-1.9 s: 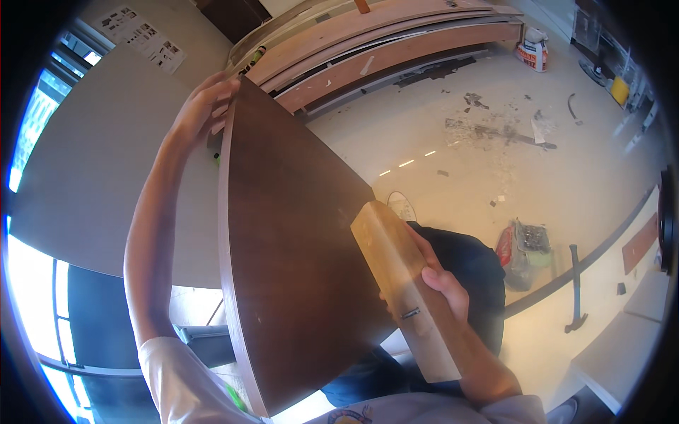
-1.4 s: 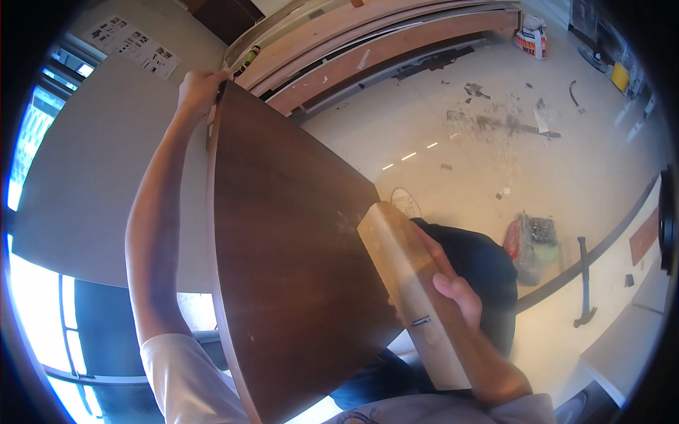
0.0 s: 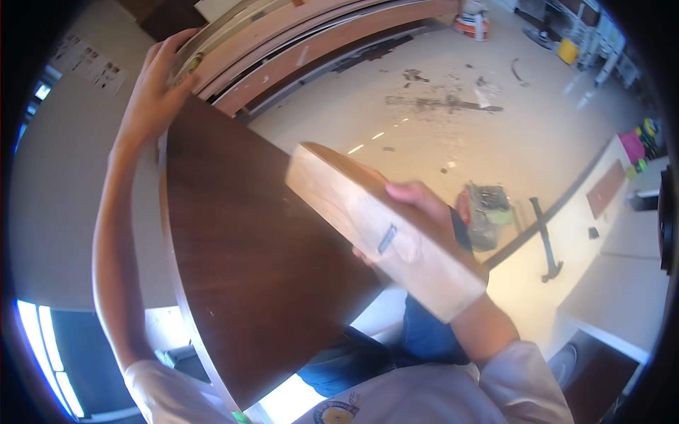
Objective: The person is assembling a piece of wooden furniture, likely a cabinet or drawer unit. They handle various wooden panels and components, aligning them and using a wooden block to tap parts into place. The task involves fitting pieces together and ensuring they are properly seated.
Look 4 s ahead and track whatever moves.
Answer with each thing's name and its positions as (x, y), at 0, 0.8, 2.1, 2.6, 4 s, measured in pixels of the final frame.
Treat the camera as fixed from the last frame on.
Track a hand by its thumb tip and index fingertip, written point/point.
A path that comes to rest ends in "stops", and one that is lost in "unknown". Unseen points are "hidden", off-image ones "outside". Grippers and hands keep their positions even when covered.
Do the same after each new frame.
dark brown wooden panel: (249, 249) (230, 255) (307, 185) (303, 199) (252, 280)
wooden block hand plane: (384, 228) (262, 67) (213, 54) (233, 44) (330, 127)
left hand: (193, 86)/(185, 40) (121, 82)/(149, 90) (183, 80)/(186, 71) (183, 80)/(183, 71) (194, 291)/(216, 268)
right hand: (388, 176)/(345, 184) (244, 25)/(239, 40) (190, 44)/(197, 54) (216, 33)/(220, 41) (328, 93)/(312, 104)

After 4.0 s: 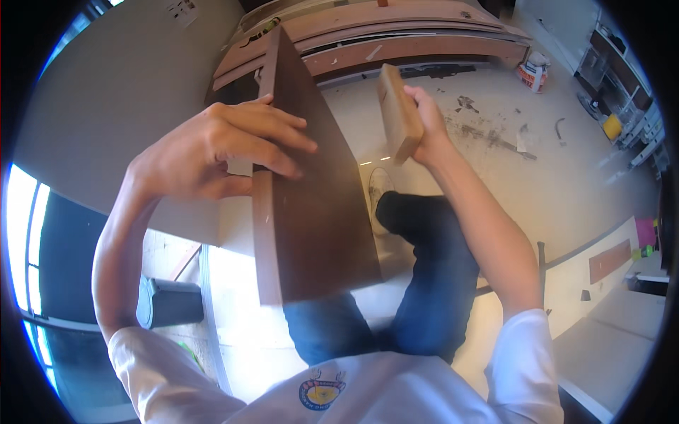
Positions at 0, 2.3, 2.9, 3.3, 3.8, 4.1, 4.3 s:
dark brown wooden panel: (313, 196) hidden (274, 149) (282, 146) (289, 134) (300, 134) (297, 140)
wooden block hand plane: (399, 114) (496, 199) (478, 181) (451, 176) (424, 177) (415, 175) (401, 118)
right hand: (407, 87)/(390, 92) (504, 172)/(487, 141) (502, 164)/(467, 145) (485, 160)/(444, 151) (453, 156)/(414, 153) (443, 147)/(406, 153) (416, 84)/(389, 76)

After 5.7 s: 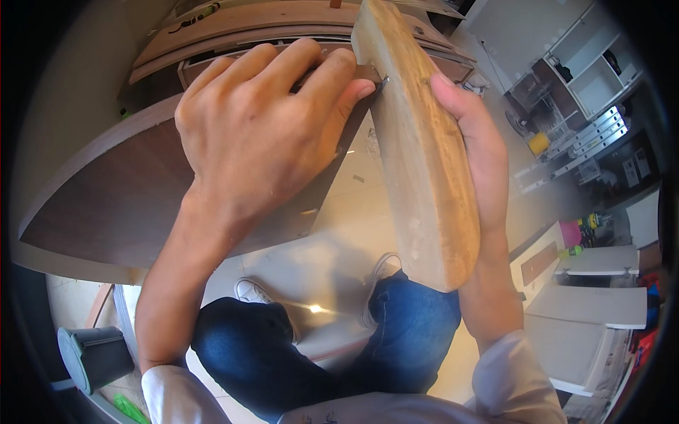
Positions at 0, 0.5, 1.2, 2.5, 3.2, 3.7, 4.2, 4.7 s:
dark brown wooden panel: (159, 196) (160, 196) (157, 189) (166, 194) (175, 222) (324, 172) (314, 160) (283, 179)
wooden block hand plane: (416, 138) (417, 138) (418, 138) (417, 142) (398, 110) (416, 159) (432, 168) (465, 177)
left hand: (352, 83)/(340, 62) (377, 147)/(339, 61) (377, 208)/(339, 61) (358, 86)/(331, 70) (358, 109)/(335, 90) (325, 94)/(360, 72) (316, 72)/(352, 64) (340, 165)/(385, 53)
right hand: (448, 78)/(397, 62) (443, 76)/(393, 50) (445, 76)/(394, 50) (449, 73)/(398, 46) (430, 53)/(387, 37) (450, 108)/(400, 90) (449, 124)/(405, 101) (481, 130)/(417, 111)

